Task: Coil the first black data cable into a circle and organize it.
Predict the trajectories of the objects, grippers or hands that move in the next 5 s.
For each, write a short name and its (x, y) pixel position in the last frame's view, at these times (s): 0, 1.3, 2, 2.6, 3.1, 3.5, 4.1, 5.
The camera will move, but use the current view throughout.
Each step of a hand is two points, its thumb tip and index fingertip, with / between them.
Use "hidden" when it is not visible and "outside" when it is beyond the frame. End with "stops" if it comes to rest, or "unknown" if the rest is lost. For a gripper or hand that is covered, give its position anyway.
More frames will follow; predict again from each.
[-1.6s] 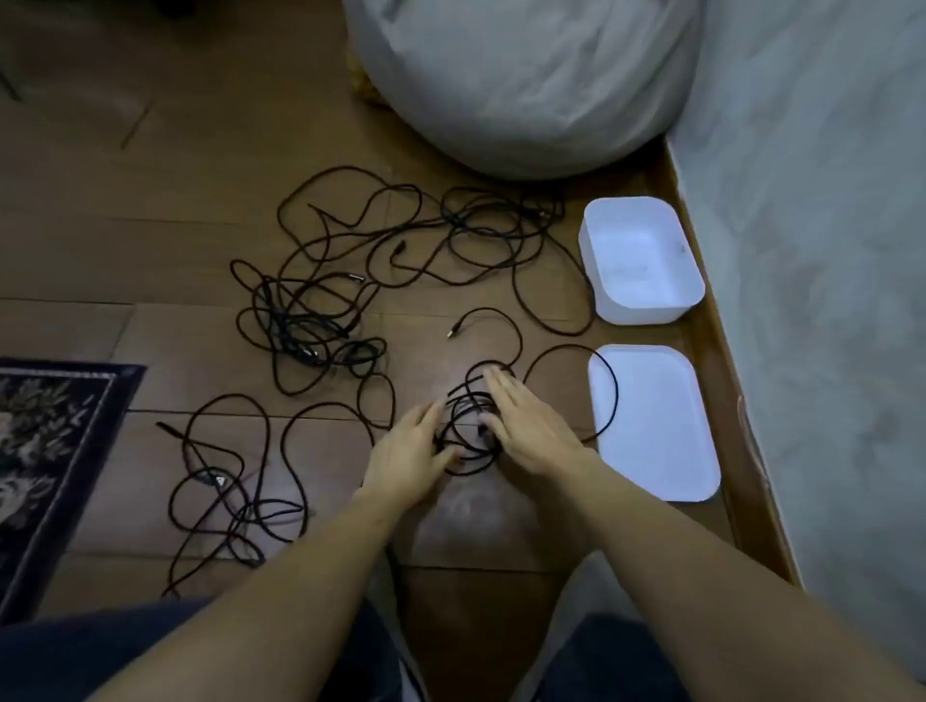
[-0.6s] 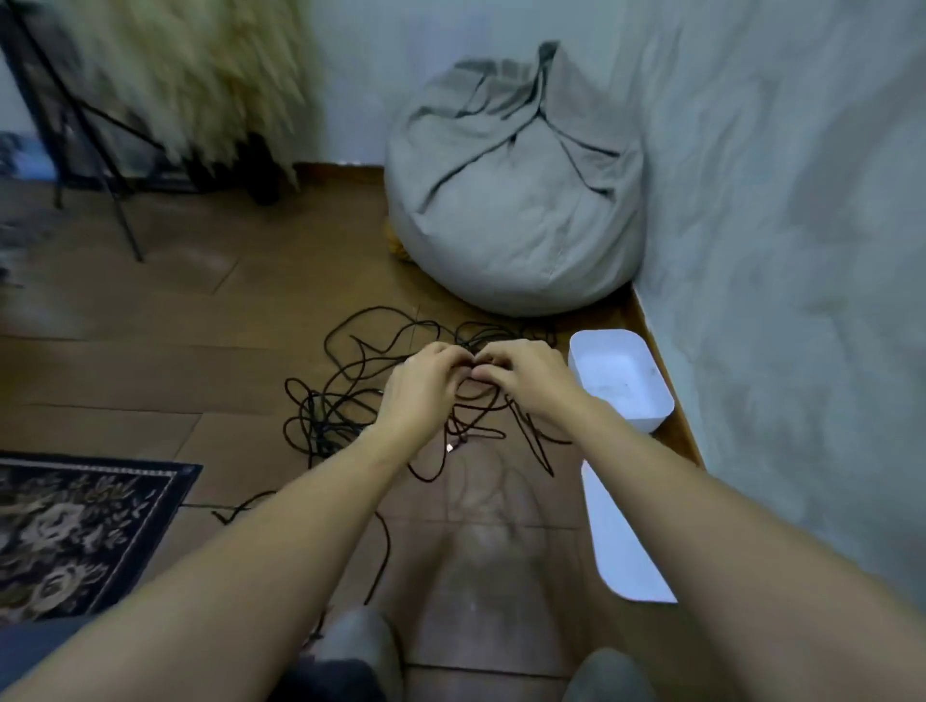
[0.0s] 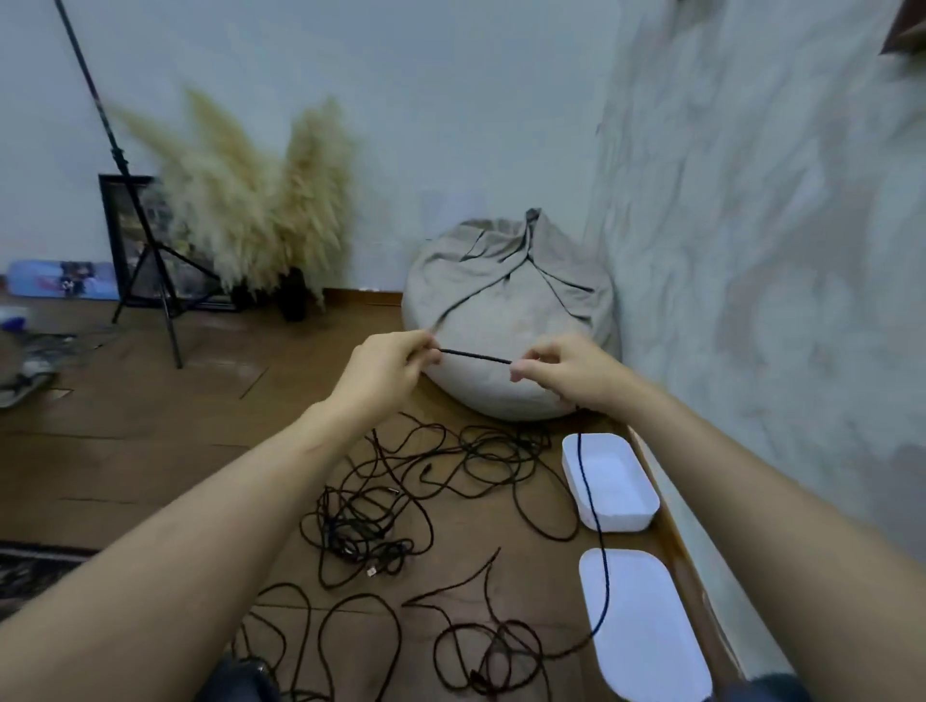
black data cable: (590, 634) (533, 536) (522, 549) (520, 580) (548, 566) (551, 569) (560, 543) (545, 527)
left hand: (433, 349)/(437, 360) (460, 357)/(468, 360) (418, 351)/(422, 363) (487, 371)/(491, 379) (410, 344)/(411, 355) (421, 334)/(415, 348) (491, 382)/(491, 396) (478, 372)/(477, 387)
right hand: (510, 366)/(513, 379) (520, 364)/(515, 377) (514, 364)/(513, 376) (496, 370)/(493, 380) (525, 370)/(522, 384) (529, 367)/(524, 383) (519, 371)/(514, 388) (510, 380)/(505, 391)

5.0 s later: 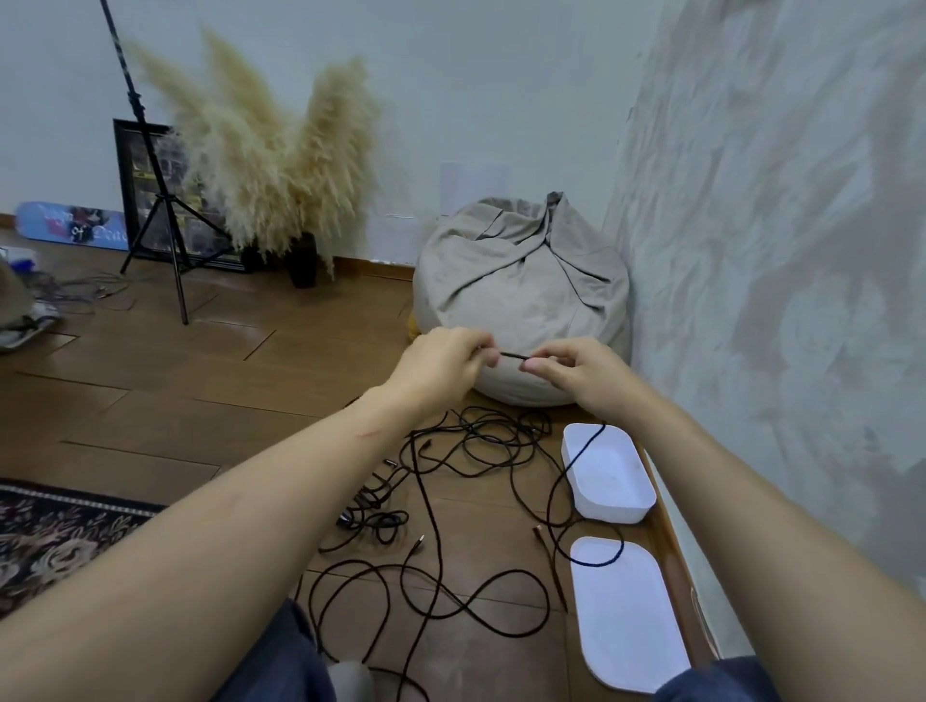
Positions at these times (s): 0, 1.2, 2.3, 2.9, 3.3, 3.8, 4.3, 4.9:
black data cable: (550, 510) (533, 579) (509, 535) (520, 536) (506, 560) (513, 557) (504, 555) (501, 553)
left hand: (495, 349)/(492, 364) (491, 343)/(483, 360) (497, 356)/(498, 367) (466, 346)/(458, 366) (472, 350)/(466, 370) (465, 349)/(465, 365) (501, 349)/(498, 367) (460, 347)/(461, 368)
right hand: (526, 360)/(520, 370) (526, 362)/(524, 371) (545, 335)/(542, 342) (554, 356)/(547, 362) (559, 358)/(551, 366) (553, 360)/(548, 357) (529, 356)/(527, 365) (561, 355)/(553, 355)

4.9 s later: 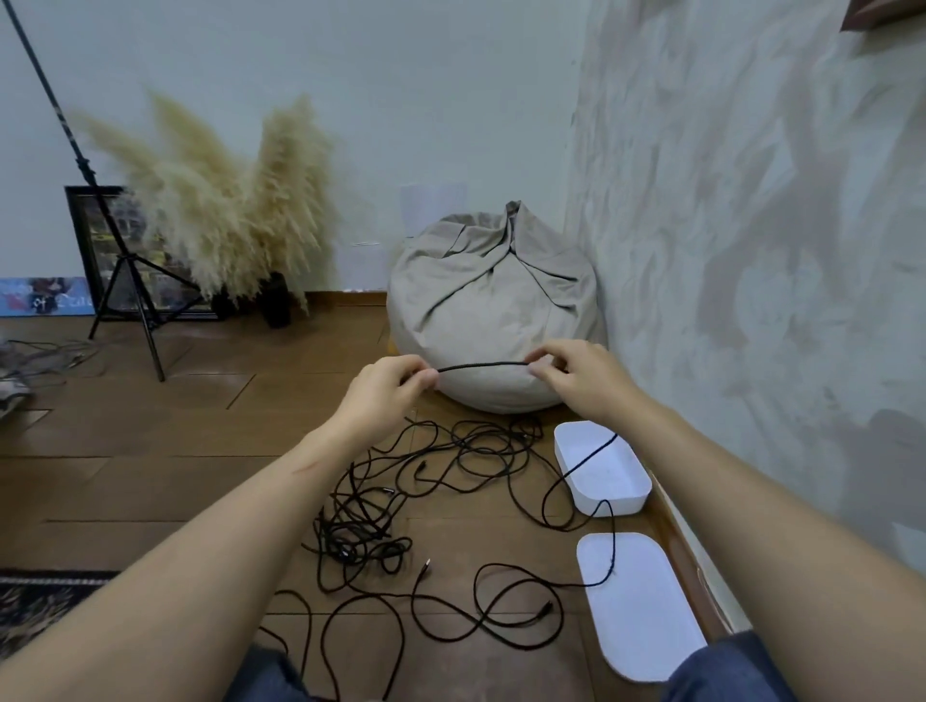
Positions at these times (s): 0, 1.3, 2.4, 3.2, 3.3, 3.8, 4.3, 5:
black data cable: (499, 564) (491, 570) (475, 555) (491, 590) (495, 568) (514, 558) (519, 562) (511, 554)
left hand: (432, 367)/(436, 388) (462, 358)/(462, 375) (472, 372)/(469, 386) (468, 375)/(464, 392) (439, 372)/(436, 389) (454, 375)/(451, 393) (464, 375)/(462, 395) (470, 376)/(473, 396)
right hand: (530, 361)/(523, 362) (492, 355)/(489, 360) (492, 379)/(487, 371) (489, 372)/(486, 374) (527, 363)/(524, 367) (502, 378)/(499, 373) (495, 369)/(493, 370) (492, 373)/(486, 378)

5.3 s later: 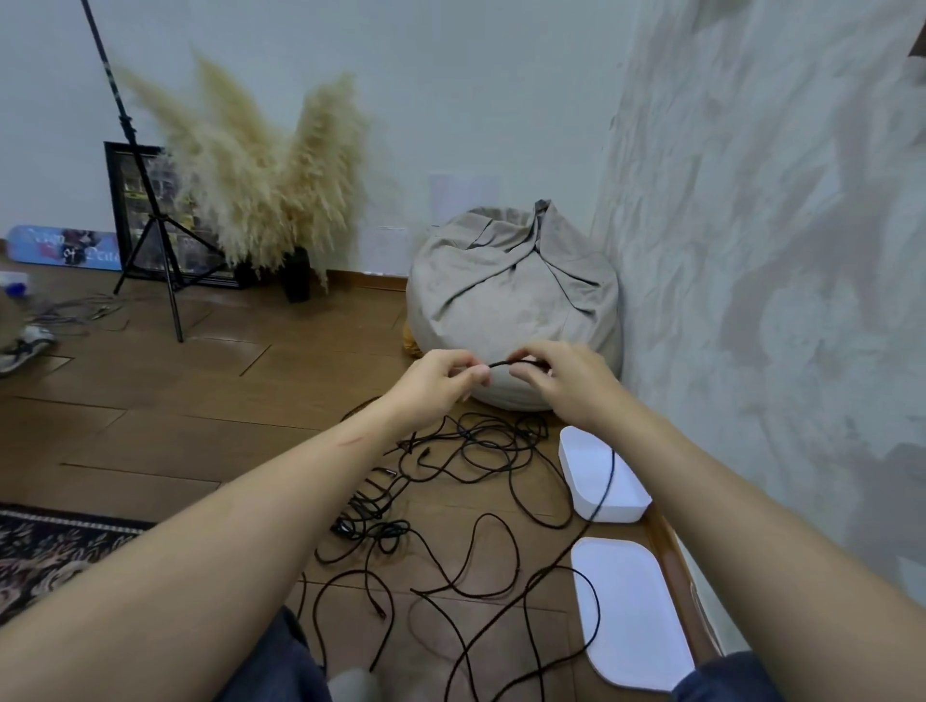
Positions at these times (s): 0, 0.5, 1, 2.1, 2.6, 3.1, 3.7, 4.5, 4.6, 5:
black data cable: (538, 576) (556, 555) (545, 549) (560, 499) (576, 495) (571, 521) (573, 526) (571, 510) (576, 507) (557, 532)
left hand: (484, 365)/(490, 384) (486, 369)/(491, 391) (500, 376)/(507, 396) (533, 376)/(548, 378) (506, 302)/(515, 294) (517, 341)/(523, 360) (518, 374)/(532, 375) (505, 314)/(519, 304) (494, 313)/(505, 303) (526, 354)/(550, 360)
right hand: (513, 363)/(507, 361) (525, 361)/(519, 365) (535, 363)/(531, 367) (548, 323)/(533, 323) (503, 364)/(491, 375) (520, 353)/(514, 362) (529, 351)/(525, 356) (504, 372)/(488, 387) (499, 373)/(493, 391) (537, 336)/(528, 352)

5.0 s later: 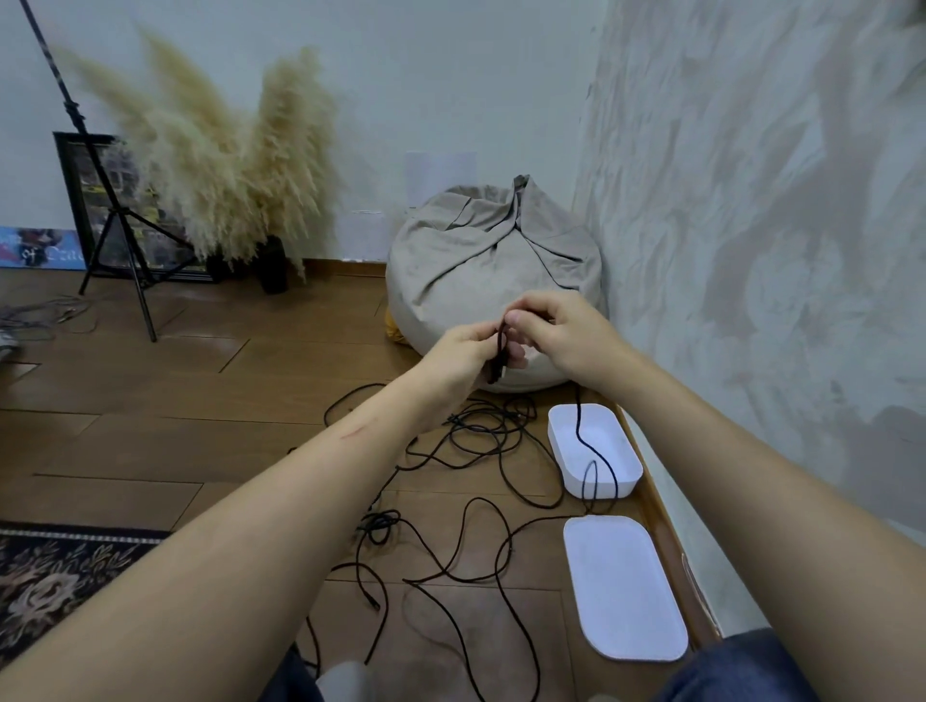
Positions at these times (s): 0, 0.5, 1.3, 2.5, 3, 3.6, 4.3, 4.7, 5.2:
black data cable: (543, 518) (533, 491) (551, 475) (564, 458) (548, 458) (542, 461) (537, 456) (545, 443) (464, 417)
left hand: (504, 335)/(528, 339) (518, 343)/(538, 340) (511, 298)/(533, 289) (517, 334)/(541, 341) (522, 279)/(546, 277) (502, 316)/(524, 345) (514, 326)/(536, 347) (524, 316)/(547, 326) (456, 303)/(476, 302)
right hand: (513, 316)/(505, 333) (524, 310)/(523, 314) (507, 333)/(501, 351) (540, 309)/(520, 308) (506, 326)/(496, 337) (510, 323)/(513, 345) (528, 311)/(519, 315) (530, 301)/(515, 297) (471, 363)/(460, 376)

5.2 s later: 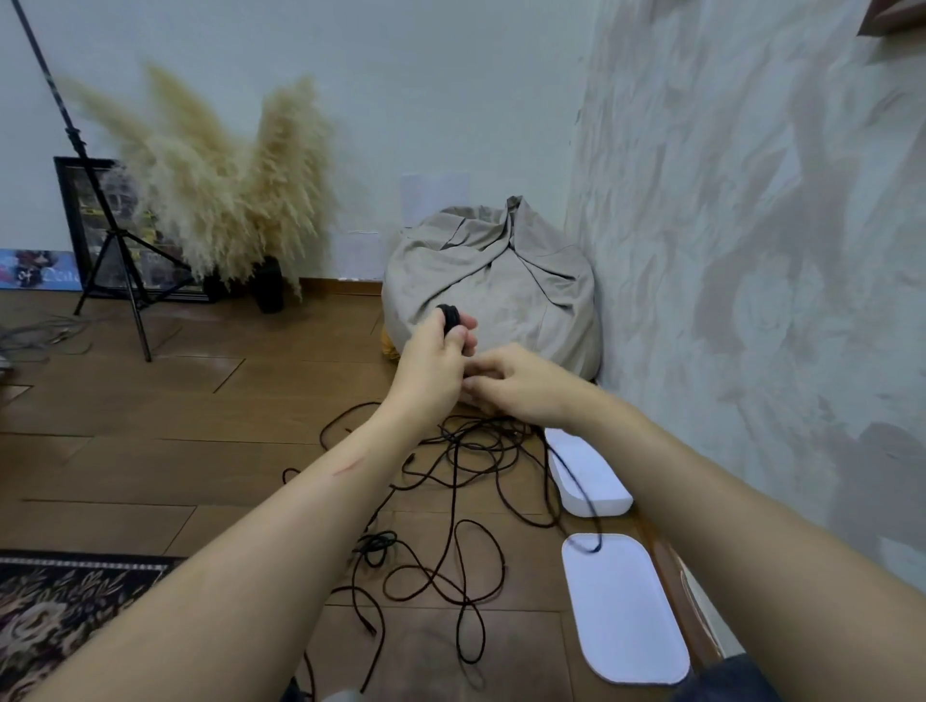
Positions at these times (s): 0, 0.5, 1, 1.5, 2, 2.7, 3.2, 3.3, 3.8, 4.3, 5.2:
black data cable: (460, 437) (519, 458) (499, 456) (514, 404) (522, 382) (519, 390) (494, 394) (494, 394) (502, 366) (491, 366) (477, 353)
left hand: (451, 325)/(470, 324) (500, 368)/(510, 386) (479, 354)/(494, 375) (483, 359)/(500, 379) (481, 360)/(495, 380) (474, 358)/(490, 378) (468, 352)/(485, 371) (461, 352)/(478, 370) (413, 344)/(430, 361) (494, 361)/(516, 378) (475, 348)/(493, 354)
right hand: (467, 384)/(455, 397) (503, 361)/(505, 367) (509, 375)/(530, 366) (522, 397)/(512, 387) (524, 384)/(511, 382) (535, 372)/(518, 370) (511, 390)/(511, 387) (508, 391)/(512, 391) (523, 381)/(534, 384) (519, 342)/(511, 344) (488, 389)/(493, 402)

